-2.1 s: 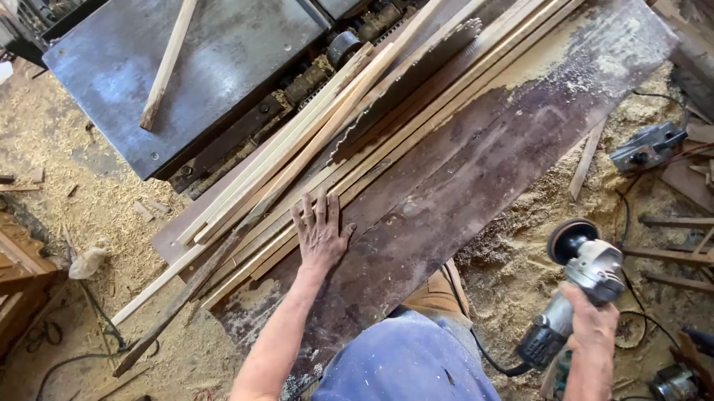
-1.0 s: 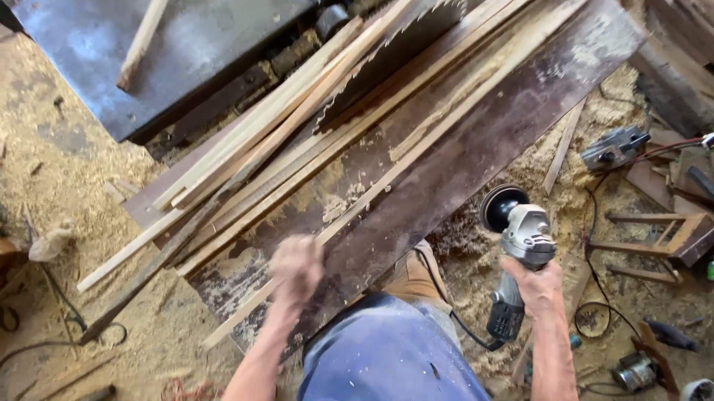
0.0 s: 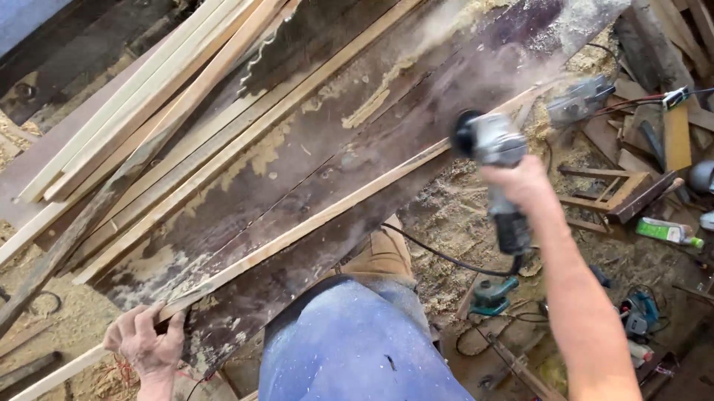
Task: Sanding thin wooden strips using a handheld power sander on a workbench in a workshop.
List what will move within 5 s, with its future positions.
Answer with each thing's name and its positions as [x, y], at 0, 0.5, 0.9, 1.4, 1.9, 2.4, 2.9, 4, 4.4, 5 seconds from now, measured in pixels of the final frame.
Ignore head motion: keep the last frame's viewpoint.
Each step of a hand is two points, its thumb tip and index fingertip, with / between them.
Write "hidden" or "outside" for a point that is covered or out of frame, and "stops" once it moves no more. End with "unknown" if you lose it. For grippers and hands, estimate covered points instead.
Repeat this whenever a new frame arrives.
silver and black disc sander: [501, 167] [515, 145] [335, 234] [447, 179] [531, 136] [308, 251] [452, 158] [580, 66] [394, 179] [363, 201]
thin pale wooden strip with a tapered end: [299, 232] [321, 217] [304, 226] [311, 222] [338, 198] [308, 206] [311, 207] [336, 193] [321, 200] [295, 215]
left hand: [183, 313]/[158, 305] [182, 316]/[160, 309] [182, 312]/[158, 309] [183, 313]/[160, 305] [190, 313]/[174, 305] [192, 298]/[170, 292] stops
right hand: [480, 179]/[488, 174] [499, 161]/[505, 150] [342, 264]/[346, 236] [433, 200]/[437, 196] [516, 156]/[525, 145] [317, 278]/[327, 247] [435, 178]/[445, 163] [559, 72]/[569, 70] [371, 217]/[388, 193] [349, 239]/[369, 213]

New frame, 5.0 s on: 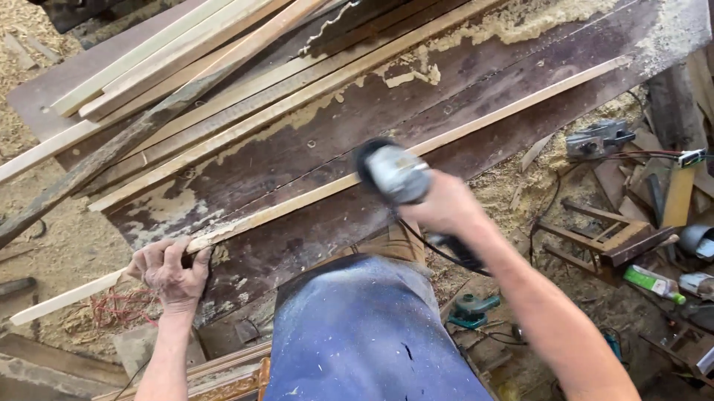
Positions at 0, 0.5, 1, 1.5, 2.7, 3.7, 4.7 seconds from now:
silver and black disc sander: [409, 189] [639, 114] [358, 213] [567, 116] [283, 243] [544, 131] [590, 105]
thin pale wooden strip with a tapered end: [329, 189] [351, 184] [348, 169] [343, 175] [312, 176] [336, 164] [325, 188]
left hand: [214, 248]/[188, 241] [213, 249]/[192, 243] [211, 235]/[194, 213] [212, 235]/[193, 215] [201, 233]/[189, 223] [196, 235]/[192, 225] [196, 289]/[180, 284]
right hand: [391, 223]/[410, 202] [622, 109]/[627, 110] [360, 237]/[375, 214] [545, 132]/[549, 126] [289, 277]/[309, 243] [524, 147]/[527, 144] [567, 121]/[576, 112]

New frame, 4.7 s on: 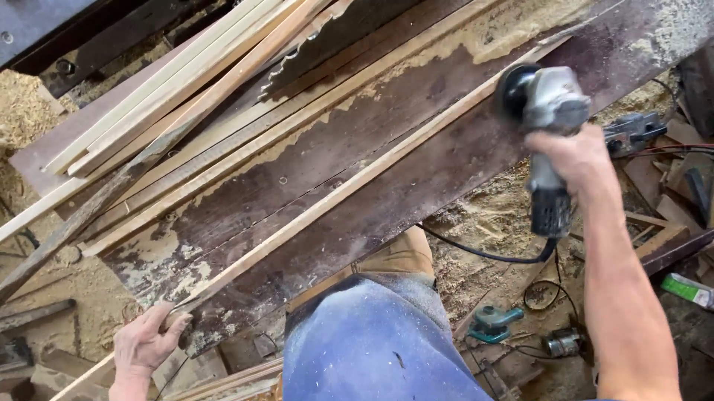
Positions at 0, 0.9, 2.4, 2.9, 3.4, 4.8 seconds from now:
silver and black disc sander: [552, 128] [571, 103] [588, 83] [304, 274] [580, 73] [520, 315]
thin pale wooden strip with a tapered end: [312, 214] [340, 193] [331, 192] [335, 178] [338, 181] outside
left hand: [187, 321]/[174, 316] [193, 309]/[180, 321] [190, 299]/[190, 310] [199, 296]/[190, 297] [199, 303]/[186, 304] outside
right hand: [528, 147]/[540, 135] [542, 119]/[555, 112] [561, 101]/[569, 96] [322, 297]/[320, 267] [550, 93]/[554, 87] [516, 309]/[522, 304]

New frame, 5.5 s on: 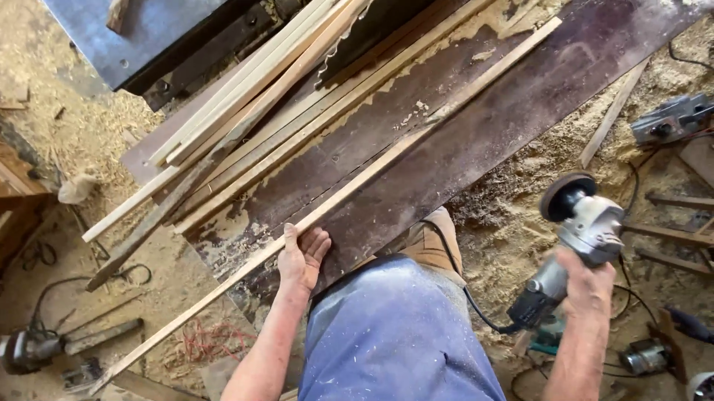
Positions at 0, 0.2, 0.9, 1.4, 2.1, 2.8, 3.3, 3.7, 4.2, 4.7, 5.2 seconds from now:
silver and black disc sander: [575, 251] [508, 228] [358, 199] [525, 62] [469, 115] [328, 237] [444, 145] [550, 60] [507, 103] [370, 197] [582, 55]
thin pale wooden strip with a tapered end: [332, 202] [333, 194] [324, 200] [334, 195] [333, 200] [299, 223] [326, 203] [334, 201] [330, 204] [310, 217] [330, 206]
left hand: [287, 224]/[308, 228] [305, 242]/[303, 244] [278, 242]/[271, 236] [279, 241]/[270, 235] [275, 245]/[271, 238] [261, 248]/[257, 246] [272, 248]/[260, 245] [273, 247]/[262, 244] [272, 244]/[263, 244] [277, 249]/[260, 248] [278, 248]/[262, 248]
right hand: [553, 252]/[565, 237] [476, 244]/[494, 231] [346, 230]/[371, 212] [506, 77]/[513, 74] [445, 140]/[461, 130] [331, 266]/[350, 239] [435, 167]/[443, 153] [531, 79]/[539, 74] [489, 123]/[497, 114] [365, 221]/[383, 200] [548, 72]/[572, 67]

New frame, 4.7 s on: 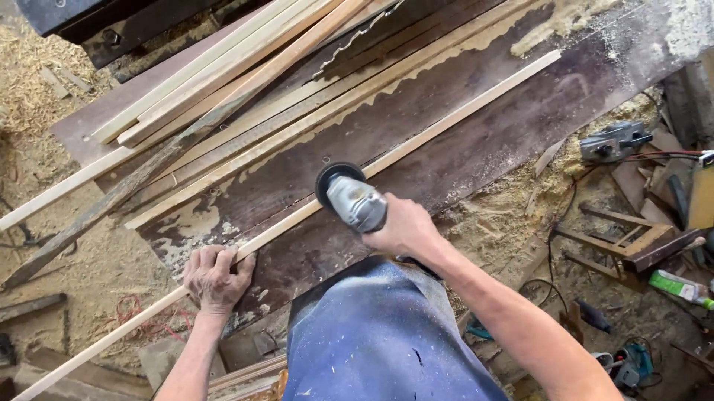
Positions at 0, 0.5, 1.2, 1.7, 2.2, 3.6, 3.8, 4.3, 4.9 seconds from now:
silver and black disc sander: [366, 214] [587, 100] [358, 227] [551, 129] [550, 119] [561, 111] [594, 89] [452, 163] [507, 170]
thin pale wooden strip with a tapered end: [292, 219] [315, 210] [298, 215] [309, 211] [310, 210] [306, 207] [309, 206] [295, 211] [281, 223]
left hand: [254, 253]/[234, 251] [256, 254]/[237, 252] [248, 246]/[243, 234] [252, 246]/[245, 233] [253, 244]/[247, 229] [252, 240]/[242, 232] [253, 240]/[242, 231] [253, 241]/[241, 234] [222, 269]/[213, 260]
right hand: [360, 240]/[378, 217] [555, 111]/[575, 108] [351, 260]/[378, 231] [519, 145]/[532, 141] [532, 133]/[537, 127] [537, 124]/[545, 120] [573, 96]/[582, 92] [443, 192]/[444, 174] [487, 192]/[494, 185]

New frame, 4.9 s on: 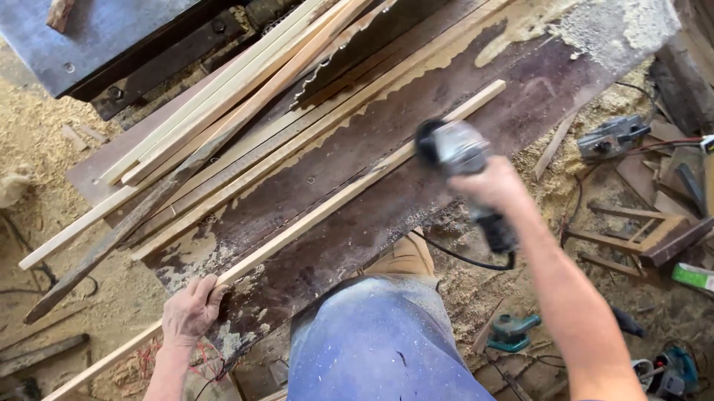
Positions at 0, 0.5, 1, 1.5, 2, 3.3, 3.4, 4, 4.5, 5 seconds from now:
silver and black disc sander: [471, 170] [457, 185] [479, 172] [439, 207] [432, 179] [539, 99] [550, 103] [490, 245] [529, 280] [519, 270]
thin pale wooden strip with a tapered end: [277, 243] [275, 248] [275, 240] [298, 237] [300, 229] [305, 227] [305, 227] [329, 181] [259, 91] [246, 106]
left hand: [223, 290]/[214, 282] [215, 286]/[215, 280] [208, 285]/[210, 280] [244, 294]/[246, 278] [241, 292]/[239, 271] [246, 281]/[245, 284] [247, 279]/[243, 286] [181, 293]/[191, 281] [258, 108]/[234, 93] [272, 144]/[281, 130]
right hand: [454, 192]/[462, 185] [443, 206]/[446, 194] [463, 191]/[465, 181] [431, 232]/[433, 208] [425, 205]/[426, 182] [519, 112]/[527, 104] [537, 112]/[541, 111] [473, 255]/[480, 245] [510, 290]/[527, 297] [506, 268]/[513, 272]

